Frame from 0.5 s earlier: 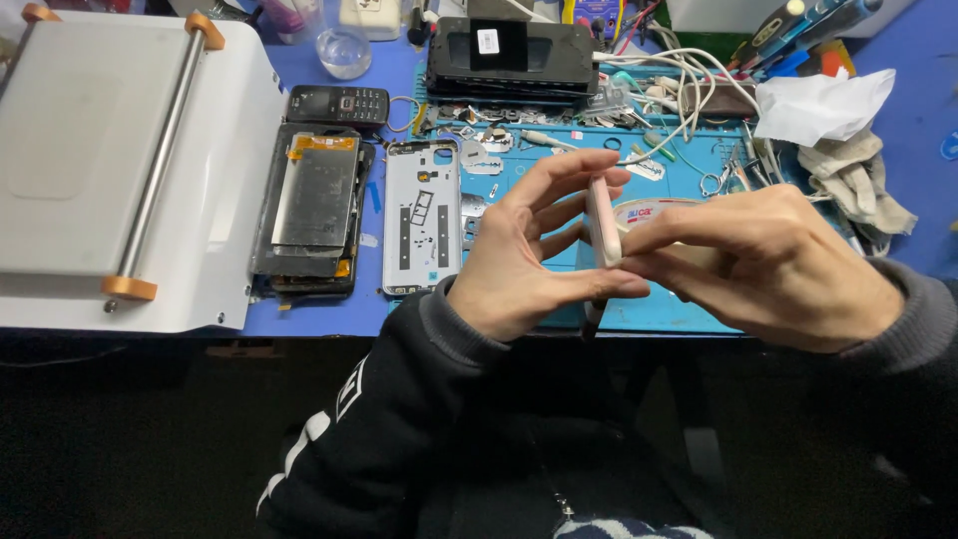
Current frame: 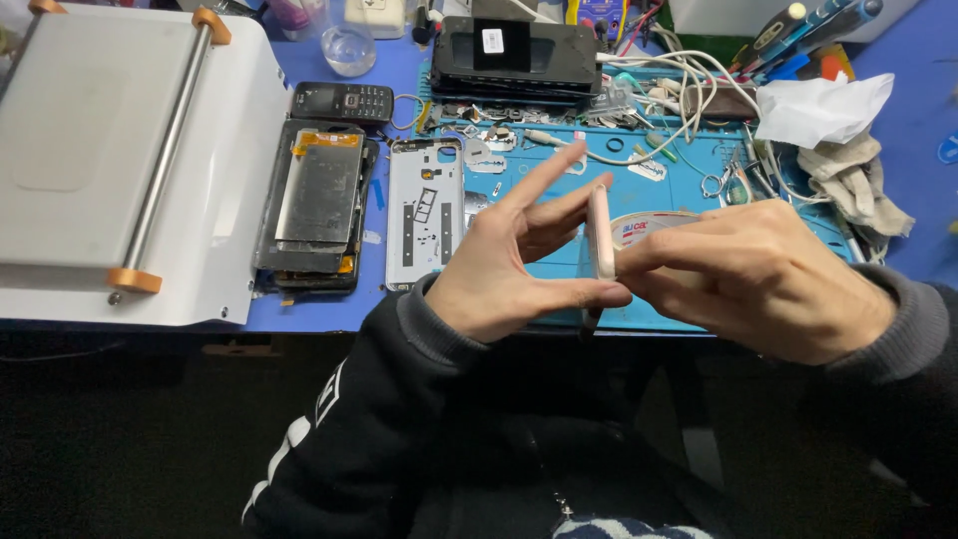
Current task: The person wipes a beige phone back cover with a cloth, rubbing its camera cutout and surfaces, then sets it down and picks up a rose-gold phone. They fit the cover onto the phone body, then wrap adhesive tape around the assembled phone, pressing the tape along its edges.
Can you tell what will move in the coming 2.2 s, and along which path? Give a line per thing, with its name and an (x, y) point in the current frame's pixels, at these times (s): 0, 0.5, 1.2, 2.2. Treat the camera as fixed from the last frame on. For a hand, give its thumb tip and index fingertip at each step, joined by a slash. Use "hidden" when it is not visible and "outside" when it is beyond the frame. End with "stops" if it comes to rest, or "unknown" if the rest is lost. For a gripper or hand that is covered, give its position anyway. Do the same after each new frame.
rose-gold phone: (600, 255) (592, 267) (606, 325) (616, 319)
roll of adhesive tape: (659, 240) (685, 221) (699, 210) (693, 199)
left hand: (613, 303)/(607, 176) (611, 288)/(599, 187) (587, 291)/(618, 225) (580, 282)/(625, 223)
right hand: (650, 298)/(621, 267) (655, 293)/(626, 262) (661, 248)/(654, 218) (641, 239)/(649, 212)

